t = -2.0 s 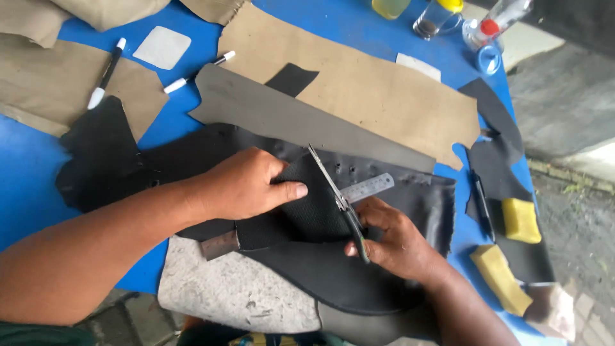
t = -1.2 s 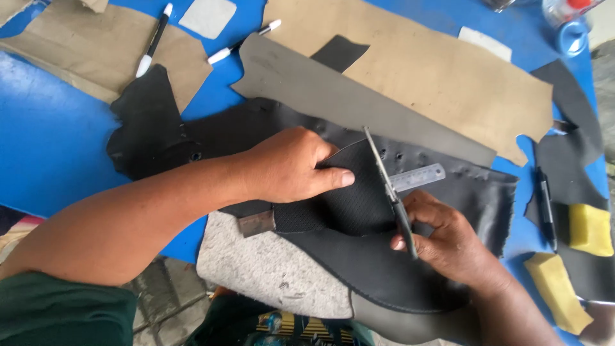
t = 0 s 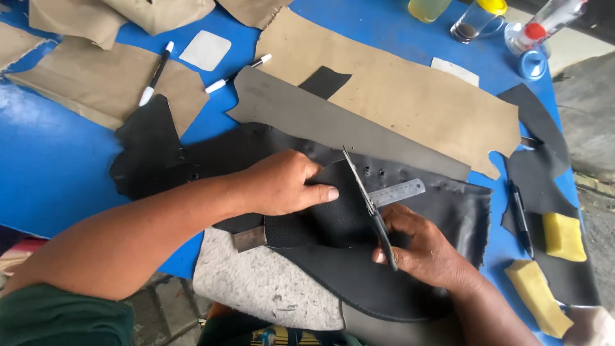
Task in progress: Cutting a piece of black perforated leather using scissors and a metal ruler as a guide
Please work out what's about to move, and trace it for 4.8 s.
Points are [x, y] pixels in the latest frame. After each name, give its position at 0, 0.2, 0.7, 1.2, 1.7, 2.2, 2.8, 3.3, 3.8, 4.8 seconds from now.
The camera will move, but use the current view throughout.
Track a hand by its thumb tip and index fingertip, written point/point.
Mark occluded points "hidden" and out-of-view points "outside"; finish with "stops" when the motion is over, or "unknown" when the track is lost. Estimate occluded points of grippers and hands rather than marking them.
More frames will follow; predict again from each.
black perforated leather piece: [320, 211] [318, 214] [319, 208] [320, 191] [301, 173] [301, 187] [299, 218] [321, 203] [323, 207] [324, 215]
black-handled scissors: [371, 208] [371, 209] [377, 202] [379, 205] [393, 187] [387, 192] [379, 198] [378, 201] [372, 204] [365, 204]
left hand: [333, 194]/[296, 188] [334, 195]/[294, 186] [332, 186]/[298, 191] [327, 164]/[302, 176] [307, 149]/[307, 130] [298, 143]/[288, 136] [304, 193]/[298, 153] [320, 166]/[325, 167] [327, 176]/[325, 182] [334, 185]/[321, 199]
right hand: [374, 255]/[381, 245] [374, 255]/[378, 244] [377, 252]/[384, 251] [380, 253]/[385, 246] [386, 226]/[395, 226] [382, 230]/[395, 220] [382, 238]/[401, 228] [381, 246]/[399, 232] [375, 247]/[398, 241] [367, 247]/[389, 241]

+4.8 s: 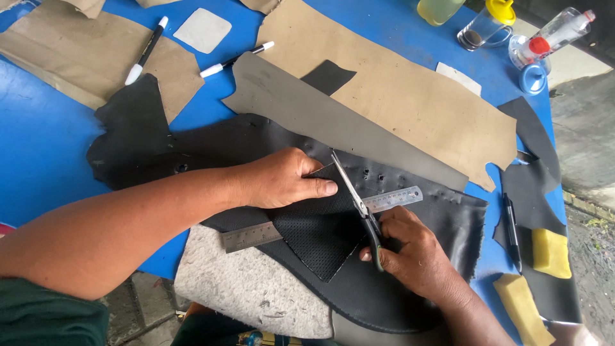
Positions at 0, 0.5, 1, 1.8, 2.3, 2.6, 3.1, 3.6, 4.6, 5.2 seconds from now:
black perforated leather piece: [321, 219] [306, 210] [273, 207] [294, 188] [297, 195] [299, 199] [299, 206] [303, 208] [296, 219] [291, 190]
black-handled scissors: [362, 209] [379, 197] [378, 202] [374, 209] [371, 209] [369, 211] [366, 212] [362, 211] [357, 207] [378, 215]
left hand: [334, 188]/[319, 201] [310, 156]/[297, 171] [304, 182]/[313, 164] [311, 159]/[317, 156] [314, 167]/[322, 164] [315, 172]/[327, 167] [318, 180]/[329, 176] [330, 164]/[323, 182] [318, 201]/[322, 192] [312, 171]/[328, 147]
right hand: [362, 255]/[385, 249] [371, 240]/[391, 234] [370, 245]/[390, 236] [377, 258]/[392, 247] [374, 255]/[392, 251] [371, 257]/[394, 252] [366, 259]/[387, 250] [363, 256]/[384, 250] [357, 252]/[375, 243] [384, 263]/[403, 246]

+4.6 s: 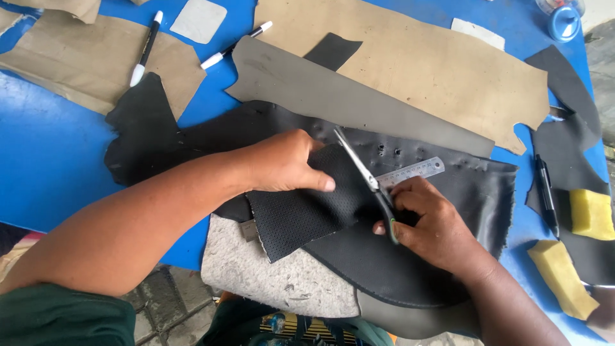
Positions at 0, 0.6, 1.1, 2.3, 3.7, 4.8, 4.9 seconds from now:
black perforated leather piece: [309, 202] [302, 172] [302, 178] [297, 164] [301, 175] [308, 203] [308, 204]
black-handled scissors: [372, 184] [395, 190] [388, 186] [395, 173] [382, 175] [369, 180] [368, 180]
left hand: [330, 182]/[333, 172] [320, 152]/[335, 125] [323, 151]/[332, 139] [313, 141]/[318, 127] [317, 155]/[326, 138] [332, 184]/[342, 167] [332, 184]/[343, 166]
right hand: [375, 229]/[394, 219] [404, 239]/[424, 220] [399, 236]/[417, 223] [407, 223]/[426, 204] [397, 217]/[414, 209] [382, 222]/[399, 214] [381, 225]/[400, 212]

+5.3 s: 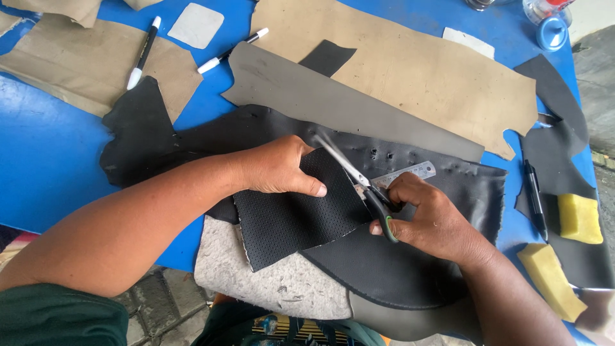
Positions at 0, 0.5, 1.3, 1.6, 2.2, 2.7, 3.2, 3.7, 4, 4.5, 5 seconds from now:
black perforated leather piece: [300, 209] [296, 213] [320, 193] [324, 197] [328, 172] [329, 171] [325, 179] [326, 181] [324, 182] [324, 187] [316, 197]
black-handled scissors: [362, 183] [361, 182] [378, 168] [378, 168] [373, 166] [374, 168] [372, 167] [372, 168] [370, 168] [371, 166] [375, 162]
left hand: [321, 189]/[331, 172] [332, 192]/[336, 182] [297, 142]/[311, 125] [307, 245]/[341, 162] [325, 143]/[325, 127] [326, 142]/[329, 130] [327, 153]/[330, 140] [328, 152]/[331, 143] [330, 156]/[333, 145] [331, 158]/[335, 147] [309, 167]/[343, 158]
right hand: [375, 225]/[393, 214] [374, 223]/[392, 215] [372, 210]/[381, 191] [372, 213]/[379, 194] [374, 213]/[391, 195] [372, 212]/[392, 201] [372, 210]/[392, 203] [371, 212]/[392, 200] [372, 210]/[393, 202] [371, 207]/[392, 203] [376, 204]/[395, 197]

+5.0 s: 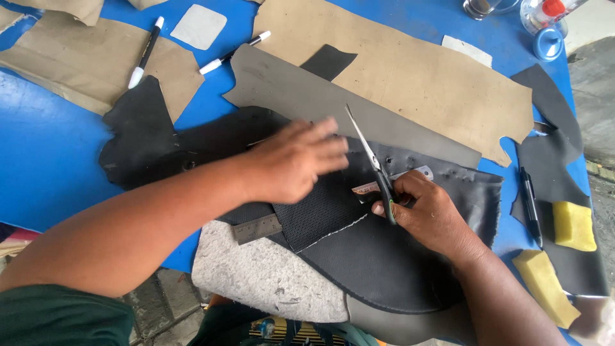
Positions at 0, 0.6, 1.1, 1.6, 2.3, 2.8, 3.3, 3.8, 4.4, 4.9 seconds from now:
black perforated leather piece: [315, 200] [297, 182] [306, 168] [307, 175] [305, 187] [302, 191] [304, 174] [303, 175] [305, 160] [307, 149]
black-handled scissors: [375, 166] [371, 169] [375, 169] [374, 170] [371, 171] [370, 171] [376, 172] [374, 174] [385, 169] [391, 172]
left hand: [309, 169]/[343, 161] [311, 151]/[309, 157] [315, 133]/[313, 143] [313, 141]/[315, 147] [319, 151]/[308, 166] [317, 159]/[313, 166] [310, 139]/[314, 140] [314, 139]/[320, 138] [307, 127]/[315, 125] [301, 119]/[312, 116]
right hand: [374, 208]/[394, 201] [370, 215]/[389, 204] [374, 212]/[392, 204] [373, 213]/[395, 207] [368, 214]/[393, 208] [371, 211]/[392, 208] [376, 218]/[394, 205] [376, 221]/[395, 204] [389, 213]/[404, 198] [400, 219]/[406, 211]

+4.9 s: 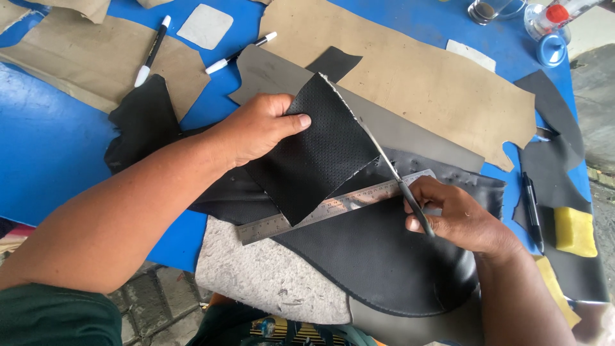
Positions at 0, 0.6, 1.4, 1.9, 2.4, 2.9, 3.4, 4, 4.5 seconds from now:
black perforated leather piece: [312, 150] [308, 143] [312, 151] [312, 159] [313, 166] [314, 177] [312, 183] [314, 192] [312, 198]
black-handled scissors: [395, 174] [397, 173] [391, 174] [386, 174] [384, 172] [382, 173] [375, 176] stops
left hand: [308, 120]/[318, 118] [303, 112]/[311, 108] [307, 117]/[317, 116] [311, 124]/[320, 123] [317, 133]/[320, 136] [317, 139]/[320, 148] [324, 150]/[319, 158] [323, 158]/[306, 169] [324, 161]/[304, 171]
right hand: [404, 222]/[410, 213] [408, 218]/[412, 207] [400, 219]/[413, 212] [394, 220]/[410, 212] [388, 215]/[405, 213] [386, 217]/[404, 210] [378, 218]/[395, 213] stops

